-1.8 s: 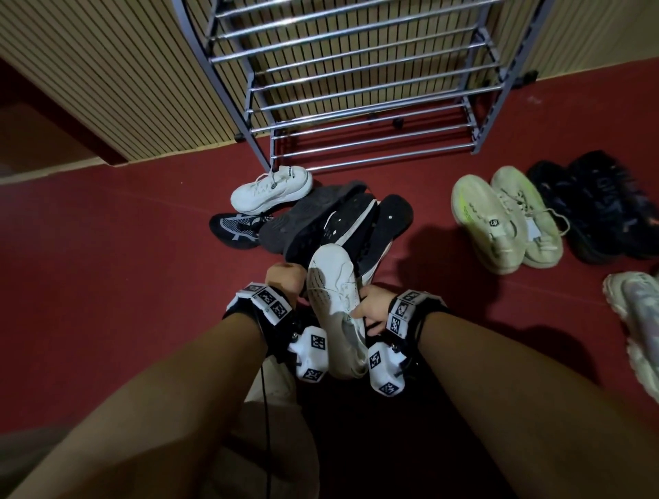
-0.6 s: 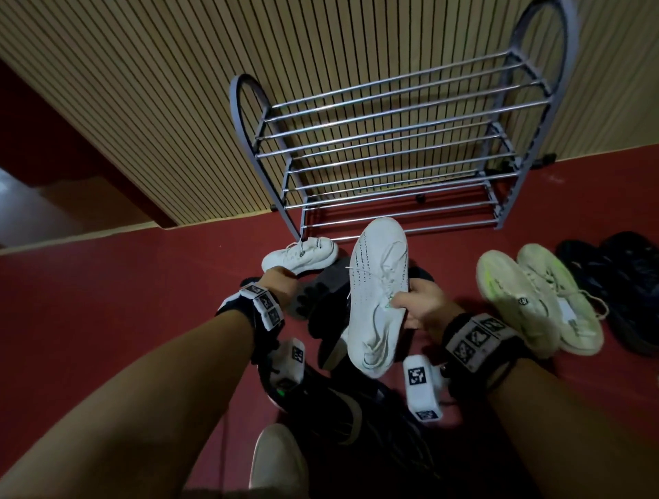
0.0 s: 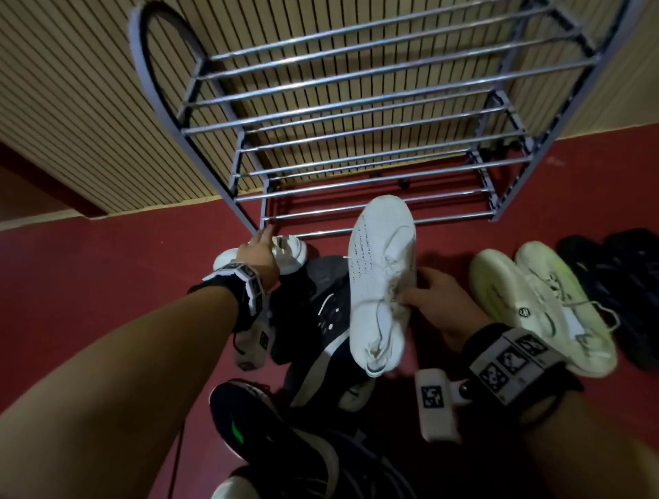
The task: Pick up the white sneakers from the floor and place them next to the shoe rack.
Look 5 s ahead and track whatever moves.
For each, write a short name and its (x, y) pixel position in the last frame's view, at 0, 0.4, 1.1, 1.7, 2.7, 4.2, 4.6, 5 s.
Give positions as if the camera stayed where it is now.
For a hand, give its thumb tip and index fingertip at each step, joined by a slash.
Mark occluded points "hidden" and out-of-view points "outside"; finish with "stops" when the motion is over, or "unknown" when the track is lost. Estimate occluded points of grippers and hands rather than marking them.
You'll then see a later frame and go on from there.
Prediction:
white knit sneaker with black dashes: (381, 283) (375, 282) (373, 293) (376, 305) (651, 355) (646, 474) (645, 473) (646, 468)
white lace-up sneaker: (270, 256) (255, 256) (239, 265) (256, 258) (478, 396) hidden hidden outside
left hand: (266, 267)/(270, 228) (281, 275)/(292, 239) (283, 274)/(281, 248) (255, 252)/(240, 232) (462, 287)/(452, 293) unknown
right hand: (399, 298)/(393, 283) (394, 295)/(386, 282) (393, 306)/(386, 290) (397, 325)/(386, 309) outside outside outside outside

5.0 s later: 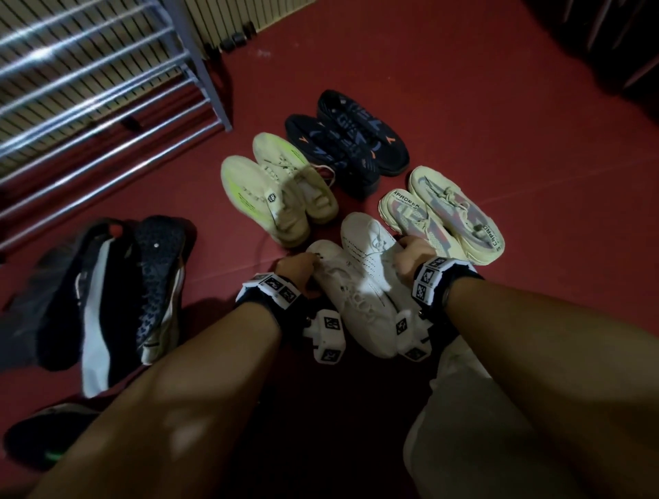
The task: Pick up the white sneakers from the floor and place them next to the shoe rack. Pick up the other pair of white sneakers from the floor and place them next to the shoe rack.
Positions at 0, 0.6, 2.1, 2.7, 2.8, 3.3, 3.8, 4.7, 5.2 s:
white knit sneaker with black dashes: (380, 262) (357, 228) stops
white lace-up sneaker: (353, 298) (334, 263) stops
white knit sneaker with black dashes: (161, 283) (161, 283) (151, 276) (158, 301) (157, 303) (156, 315) (174, 314) (225, 315) (225, 311)
black and green sneaker: (109, 311) (109, 311) (96, 307) (94, 303) (81, 303) (67, 308) (63, 325) stops
left hand: (322, 258)/(320, 253) (199, 280)/(195, 284) (91, 346)/(93, 339) (91, 342)/(99, 316) (70, 341)/(81, 318) (69, 355)/(56, 347) (125, 311)/(123, 321) (188, 305)/(165, 288) (171, 300)/(161, 284)
right hand: (396, 255)/(400, 247) (275, 247)/(276, 243) (158, 273)/(140, 258) (190, 284)/(181, 264) (193, 290)/(182, 264) (196, 298)/(190, 277) (225, 314)/(221, 297) (261, 332)/(265, 321) (259, 305)/(274, 284)

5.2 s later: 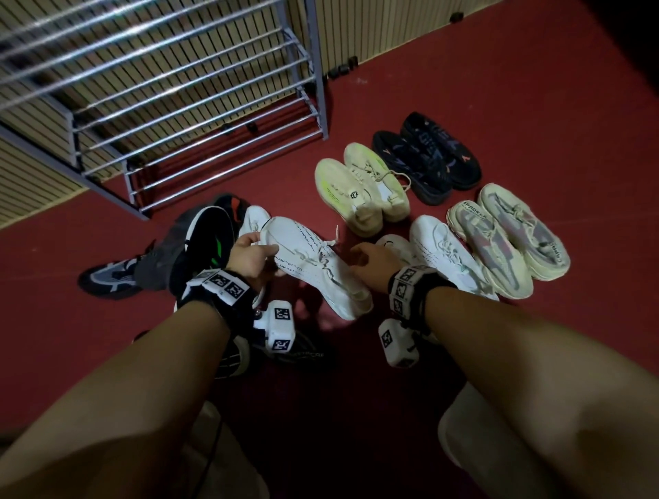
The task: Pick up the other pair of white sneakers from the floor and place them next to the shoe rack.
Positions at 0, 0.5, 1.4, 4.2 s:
white lace-up sneaker: (398, 252) (398, 252) (407, 284) (328, 230)
white knit sneaker with black dashes: (315, 265) (338, 268) (346, 301) (425, 318)
white lace-up sneaker: (252, 226) (252, 226) (252, 226) (252, 244)
left hand: (277, 251)/(270, 239) (308, 240)/(303, 243) (321, 278)/(312, 267) (255, 273)/(247, 271)
right hand: (341, 266)/(351, 256) (364, 277)/(358, 272) (424, 284)/(429, 278) (333, 229)/(333, 218)

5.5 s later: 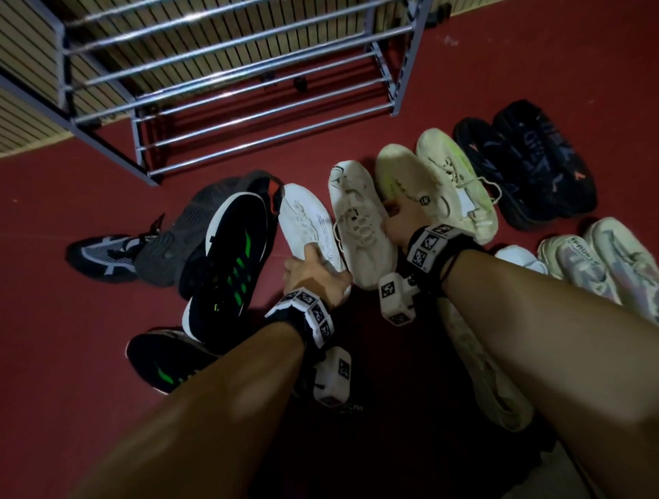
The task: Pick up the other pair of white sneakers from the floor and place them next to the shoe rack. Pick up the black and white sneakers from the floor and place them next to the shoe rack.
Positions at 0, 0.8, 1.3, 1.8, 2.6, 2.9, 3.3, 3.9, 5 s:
white lace-up sneaker: (360, 223) (362, 215) (358, 215) (358, 215) (363, 206) stops
white lace-up sneaker: (311, 235) (322, 225) (321, 225) (322, 227) (322, 246) stops
black and white patterned sneaker: (315, 382) (315, 382) (315, 382) (315, 382) (315, 382) (315, 382) (315, 382) (300, 373) (227, 245)
left hand: (351, 273)/(320, 258) (358, 271)/(333, 254) (355, 276)/(331, 260) (360, 281)/(335, 260) (231, 357)/(229, 324) (220, 373)/(220, 338) (218, 370)/(223, 348) (227, 364)/(231, 343) (134, 285)/(133, 279)
right hand: (382, 218)/(379, 207) (382, 216)/(385, 210) (369, 222)/(377, 214) (365, 234)/(370, 239) (311, 325)/(315, 308) (324, 352)/(326, 328) (326, 369)/(332, 352) (324, 376)/(329, 355) (263, 256)/(268, 247)

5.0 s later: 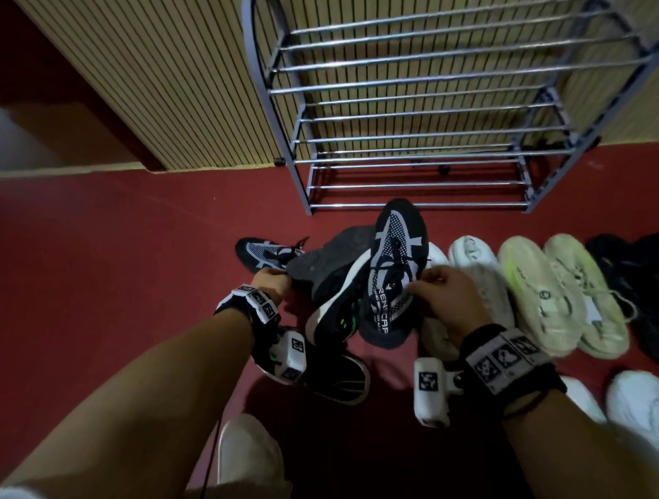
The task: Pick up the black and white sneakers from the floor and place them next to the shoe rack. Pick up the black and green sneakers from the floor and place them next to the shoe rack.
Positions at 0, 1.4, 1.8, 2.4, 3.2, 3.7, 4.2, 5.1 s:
black and white patterned sneaker: (394, 273) (398, 271) (402, 263) (434, 268) (522, 443) (516, 444) (510, 445) hidden
black and white patterned sneaker: (270, 255) (280, 245) (274, 234) (266, 196) (473, 449) (462, 465) (467, 457) hidden
left hand: (289, 280)/(286, 276) (287, 258)/(286, 258) (284, 253)/(284, 254) (260, 225)/(261, 222) (453, 451)/(450, 455) (435, 477)/(435, 478) (441, 482)/(450, 481) (354, 359)/(349, 348)
right hand: (410, 291)/(415, 285) (412, 283)/(418, 275) (420, 276)/(425, 273) (454, 293)/(469, 284) (553, 478)/(561, 453) unknown

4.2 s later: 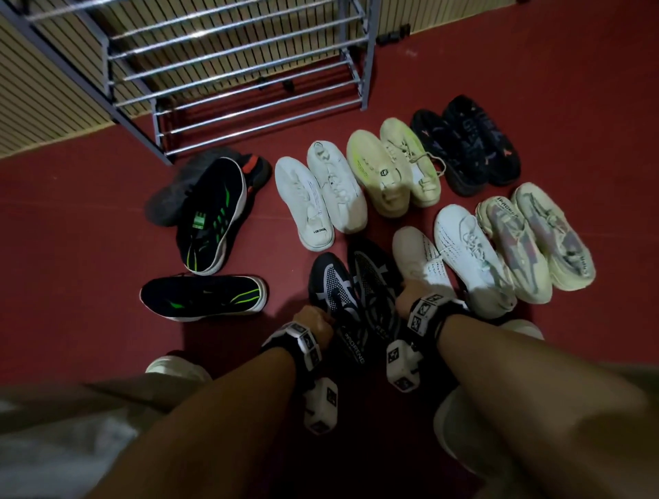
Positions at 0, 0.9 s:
left hand: (327, 330)/(335, 328) (233, 269)/(231, 264)
right hand: (399, 296)/(402, 289) (281, 258)/(285, 246)

